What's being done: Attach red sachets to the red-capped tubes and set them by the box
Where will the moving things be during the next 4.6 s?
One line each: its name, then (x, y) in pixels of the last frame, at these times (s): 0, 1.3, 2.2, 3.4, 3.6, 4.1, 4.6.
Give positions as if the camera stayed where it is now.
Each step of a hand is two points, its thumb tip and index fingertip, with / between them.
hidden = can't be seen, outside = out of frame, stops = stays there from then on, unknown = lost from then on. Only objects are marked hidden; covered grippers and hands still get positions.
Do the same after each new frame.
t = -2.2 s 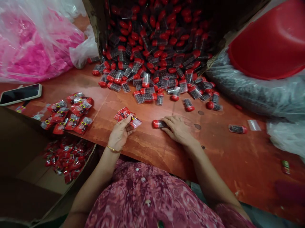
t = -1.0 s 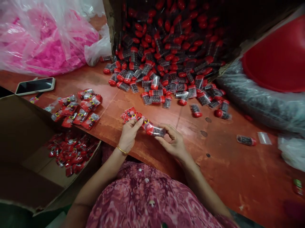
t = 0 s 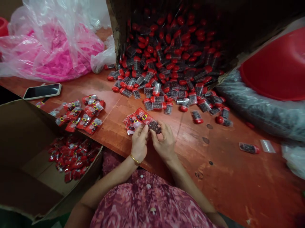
red-capped clear tube: (153, 125) (94, 119) stops
red printed sachet: (143, 117) (92, 119) stops
red-capped clear tube: (169, 108) (163, 118) (163, 125) (156, 140) (157, 140) (152, 137) (150, 131)
red printed sachet: hidden (132, 120) (149, 123) (146, 130) (144, 129) (143, 128) (143, 122)
left hand: (148, 123)/(148, 124) (130, 116)/(130, 115) (141, 124)/(145, 128) (145, 126)/(143, 129) (143, 125)/(141, 129) (147, 127)/(145, 128) (147, 126)/(150, 131)
right hand: (153, 131)/(155, 120) (165, 123)/(163, 114) (151, 122)/(151, 131) (160, 140)/(156, 140) (161, 140)/(156, 139) (157, 137)/(152, 137) (155, 133)/(151, 131)

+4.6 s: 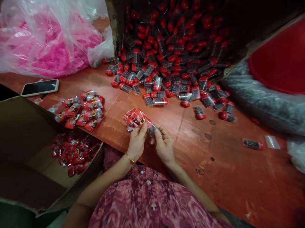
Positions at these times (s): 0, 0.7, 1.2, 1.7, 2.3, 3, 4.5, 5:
red-capped clear tube: (150, 127) (144, 122) (143, 122) (103, 105) (116, 107) stops
red printed sachet: (142, 118) (141, 120) (140, 120) (101, 105) (115, 109) stops
red-capped clear tube: (199, 113) (199, 113) (199, 113) (199, 110) (162, 124) (165, 123) (159, 138) (154, 131)
red printed sachet: hidden hidden hidden hidden (134, 115) (142, 112) (148, 126) (147, 119)
left hand: (147, 122)/(150, 127) (149, 123)/(151, 132) (148, 121)/(150, 123) (94, 101)/(109, 100) (136, 118)/(136, 117) (138, 116)/(139, 115) (147, 121)/(145, 123) (156, 127)/(150, 123)
right hand: (155, 129)/(152, 127) (151, 125)/(151, 128) (147, 129)/(149, 130) (198, 115)/(198, 110) (167, 126)/(162, 122) (145, 116)/(145, 123) (163, 136)/(160, 134) (160, 131)/(158, 128)

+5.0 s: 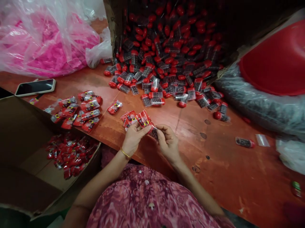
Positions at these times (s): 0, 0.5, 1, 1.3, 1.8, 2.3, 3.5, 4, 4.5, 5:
red-capped clear tube: (152, 130) (146, 122) (108, 107) (106, 112) stops
red printed sachet: (144, 119) (142, 119) (105, 108) (104, 112) stops
red-capped clear tube: (158, 102) (158, 102) (158, 96) (167, 121) (173, 124) (173, 125) (176, 123) (179, 124) (164, 140) (159, 131)
red printed sachet: hidden hidden hidden hidden hidden (134, 116) (150, 122) (149, 121) (153, 126) (149, 120)
red-capped clear tube: hidden hidden hidden (158, 108) (164, 115) stops
left hand: (154, 126)/(148, 123) (153, 125)/(150, 126) (107, 105)/(111, 104) (112, 106)/(116, 106) (138, 122)/(137, 118) (137, 120)/(138, 119) (153, 123)/(149, 124) (148, 117)/(145, 121) (154, 124)/(150, 126) (156, 125)/(151, 126)
right hand: (158, 130)/(155, 128) (153, 125)/(154, 127) (153, 106)/(154, 98) (172, 121)/(163, 120) (166, 128)/(178, 117) (166, 130)/(177, 118) (155, 124)/(152, 130) (177, 127)/(177, 124) (167, 139)/(162, 140) (162, 134)/(157, 131)

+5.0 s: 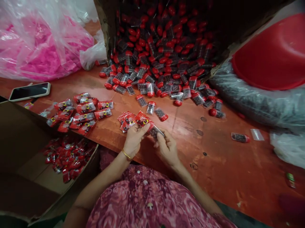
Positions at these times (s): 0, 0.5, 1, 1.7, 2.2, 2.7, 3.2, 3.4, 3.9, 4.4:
red-capped clear tube: (154, 130) (146, 129) (140, 122) (104, 111) (104, 98) stops
red printed sachet: (144, 120) (138, 117) (135, 117) (100, 111) (102, 98) stops
red-capped clear tube: (161, 115) (161, 115) (161, 115) (160, 113) (165, 122) (166, 121) (166, 121) (166, 121) (165, 121) (161, 133)
red printed sachet: hidden hidden hidden hidden hidden (128, 117) (142, 122) stops
left hand: (152, 124)/(148, 126) (146, 121)/(147, 124) (142, 121)/(146, 129) (102, 109)/(109, 107) (136, 124)/(133, 120) (130, 118)/(132, 115) (139, 123)/(140, 130) (144, 124)/(142, 127) (144, 119)/(141, 122) (143, 119)/(141, 124)
right hand: (158, 133)/(153, 131) (148, 132)/(144, 131) (143, 130)/(142, 129) (161, 116)/(160, 111) (166, 128)/(163, 124) (151, 127)/(148, 124) (148, 120)/(146, 128) (147, 122)/(143, 127) (163, 118)/(168, 127) (166, 131)/(165, 130)

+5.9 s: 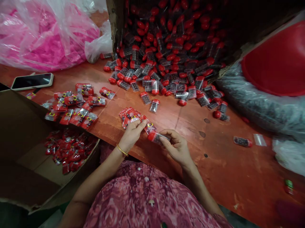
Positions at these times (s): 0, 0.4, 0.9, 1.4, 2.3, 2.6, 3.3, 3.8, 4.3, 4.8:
red-capped clear tube: (156, 138) (155, 135) (150, 121) (150, 123) (149, 119) (150, 118) (83, 121) hidden hidden hidden
red printed sachet: (149, 127) (146, 122) (141, 111) (139, 112) (141, 108) (144, 112) (80, 123) hidden hidden hidden
left hand: (149, 120)/(147, 127) (155, 128)/(150, 125) (151, 117)/(150, 121) (151, 116)/(151, 119) (144, 115)/(152, 122) (154, 122)/(159, 128) (80, 117)/(94, 115) (136, 127)/(133, 113) (133, 125)/(133, 115) (132, 123)/(133, 116)
right hand: (160, 138)/(159, 135) (159, 135)/(158, 133) (156, 123)/(157, 123) (153, 126)/(153, 123) (155, 126)/(154, 128) (155, 125)/(155, 126) (137, 105)/(139, 105) (94, 72)/(98, 62) (129, 91)/(127, 85) (156, 105)/(151, 100)

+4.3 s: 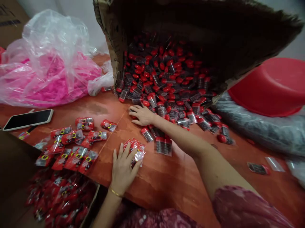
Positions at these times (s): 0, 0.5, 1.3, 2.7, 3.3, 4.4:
red-capped clear tube: hidden hidden hidden (179, 160) (179, 172) (168, 167)
left hand: (138, 161)/(138, 149) (137, 159)/(137, 149) (136, 153)/(136, 151) (159, 163)/(152, 162) (151, 158)/(150, 161) (162, 168)/(162, 171)
right hand: (132, 122)/(129, 115) (161, 136)/(155, 130) (163, 168)/(158, 164) (171, 158)/(176, 151) (184, 176)/(179, 171) (173, 172)/(170, 167)

